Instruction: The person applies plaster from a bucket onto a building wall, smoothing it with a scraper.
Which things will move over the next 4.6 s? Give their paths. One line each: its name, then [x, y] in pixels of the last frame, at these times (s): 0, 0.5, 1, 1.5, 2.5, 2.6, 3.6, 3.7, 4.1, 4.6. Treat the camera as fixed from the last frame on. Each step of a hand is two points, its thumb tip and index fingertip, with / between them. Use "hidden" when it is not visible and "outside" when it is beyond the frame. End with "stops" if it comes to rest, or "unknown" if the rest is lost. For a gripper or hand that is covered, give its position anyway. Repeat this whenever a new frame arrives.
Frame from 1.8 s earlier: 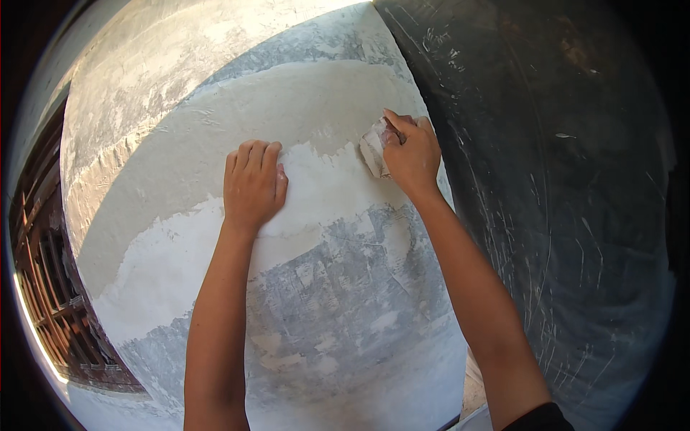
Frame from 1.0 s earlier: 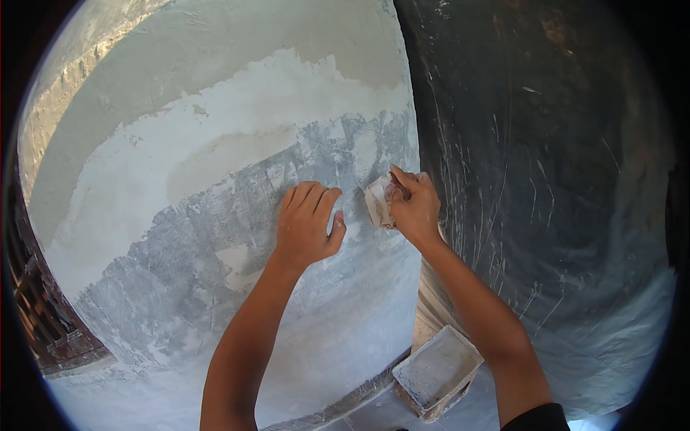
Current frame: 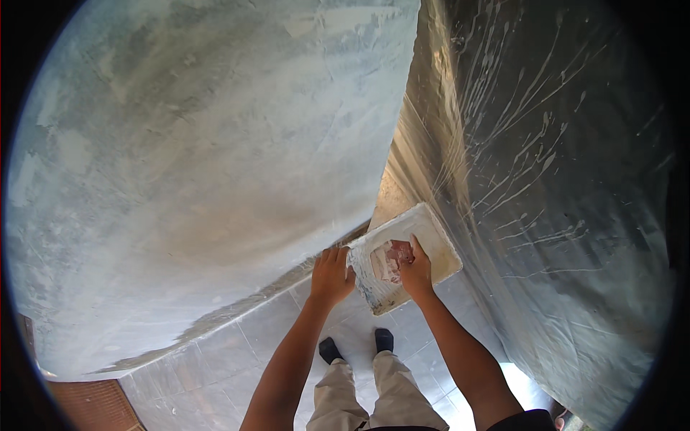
red plaster-covered scraper: [391, 261] [393, 295] [402, 281] [381, 239] [397, 245] [397, 246] [401, 256] stops
left hand: [347, 270]/[345, 250] [358, 293]/[343, 280] [360, 282]/[348, 283] stops
right hand: [398, 258]/[408, 234] [401, 291]/[401, 286] [410, 276]/[408, 269] [389, 238]/[383, 226] [403, 240]/[403, 229] [402, 240]/[402, 229] [405, 252]/[408, 241] [407, 250]/[409, 238] [403, 251]/[404, 238] [405, 253]/[405, 244]

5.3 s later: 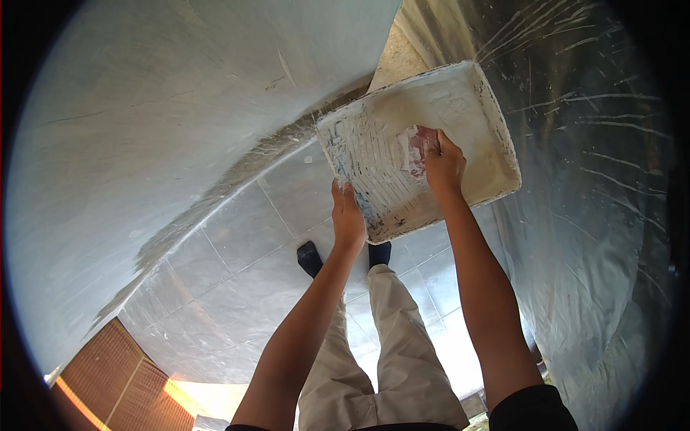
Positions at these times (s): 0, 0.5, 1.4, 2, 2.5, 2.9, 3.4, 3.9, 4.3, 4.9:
red plaster-covered scraper: [418, 151] [411, 153] outside hidden hidden hidden hidden hidden hidden hidden
right hand: [430, 148]/[436, 130] [422, 152]/[427, 136] [554, 16]/outside unknown

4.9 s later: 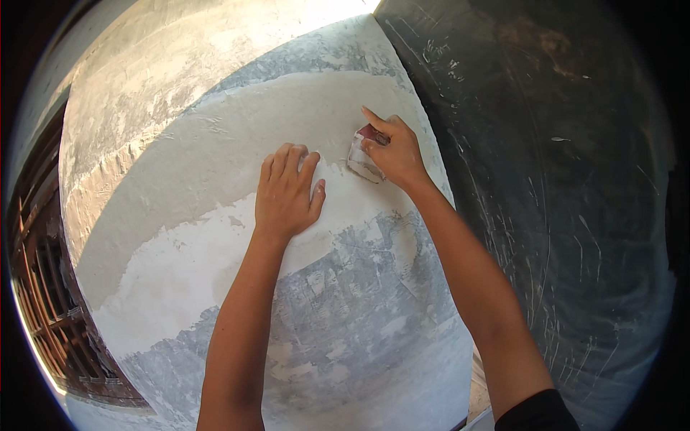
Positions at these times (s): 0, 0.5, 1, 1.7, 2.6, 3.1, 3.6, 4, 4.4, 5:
red plaster-covered scraper: [368, 152] [385, 131] [388, 130] [354, 139] [402, 149] [346, 142] [392, 138] [371, 149] [369, 146] [408, 142]
right hand: [368, 144]/[365, 112] [380, 126]/[384, 99] [385, 121]/[393, 96] [362, 127]/[370, 105] [404, 135]/[417, 117] [351, 129]/[359, 107] [393, 129]/[409, 111] [385, 139]/[398, 118] [381, 137]/[391, 113] [406, 130]/[422, 114]

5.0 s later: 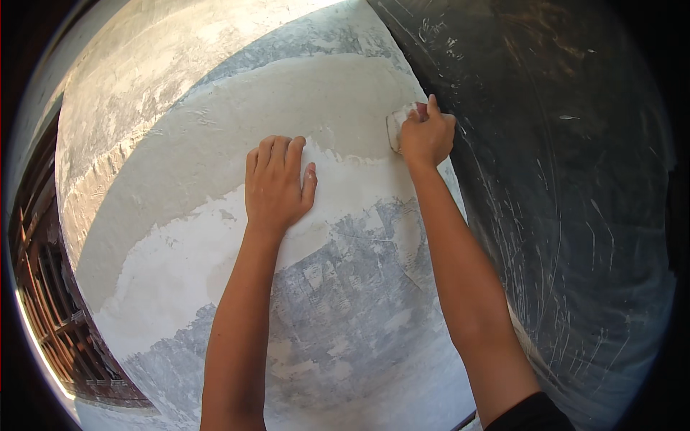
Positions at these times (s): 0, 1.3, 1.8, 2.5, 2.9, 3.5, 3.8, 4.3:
red plaster-covered scraper: [406, 127] [433, 195] [462, 293] [488, 412] outside [504, 430] [507, 428] outside
left hand: [308, 167]/[302, 141] [364, 206]/[361, 180] [445, 320]/[438, 301] [462, 430]/[458, 416] outside outside stops
right hand: [404, 114]/[420, 98] [446, 188]/[450, 160] [471, 286]/[471, 267] [492, 410]/[492, 396] outside/[506, 426] [507, 430]/[508, 417] [511, 427]/[510, 416] outside/[516, 424]

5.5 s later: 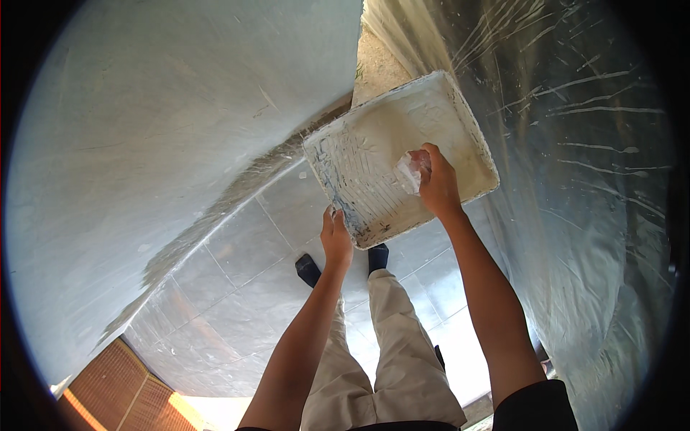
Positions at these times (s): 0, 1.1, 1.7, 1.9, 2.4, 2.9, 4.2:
red plaster-covered scraper: [413, 170] [398, 174] [375, 161] [362, 123] hidden hidden hidden
left hand: [337, 211]/[333, 203] [339, 212]/[333, 206] [323, 198]/[300, 179] [300, 166]/[270, 134] unknown
right hand: [421, 169]/[421, 147] [406, 173]/[408, 153] [380, 160]/[391, 137] [379, 123]/[393, 97] unknown

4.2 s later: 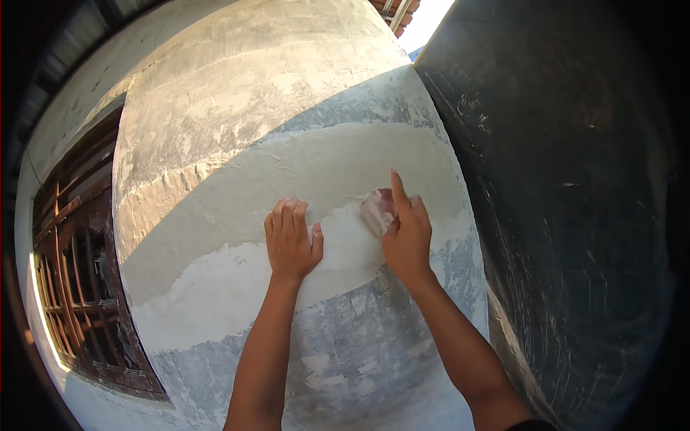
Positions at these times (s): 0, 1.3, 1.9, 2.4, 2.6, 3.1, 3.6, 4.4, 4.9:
red plaster-covered scraper: [379, 211] [388, 184] [365, 193] [395, 181] [353, 193] [403, 193] [382, 193] [419, 206] [454, 279]
left hand: [315, 227]/[305, 203] [315, 228]/[307, 206] [314, 228]/[305, 206] [314, 227]/[306, 205] [312, 228]/[304, 206] [315, 227]/[309, 206] [314, 228]/[307, 209] [309, 224]/[306, 205] [415, 313]/[418, 294]
right hand: [390, 218]/[390, 180] [398, 178]/[397, 153] [374, 188]/[371, 161] [394, 177]/[401, 153] [363, 189]/[364, 163] [408, 189]/[420, 165] [390, 185]/[398, 162] [426, 201]/[438, 180] [461, 273]/[466, 250]

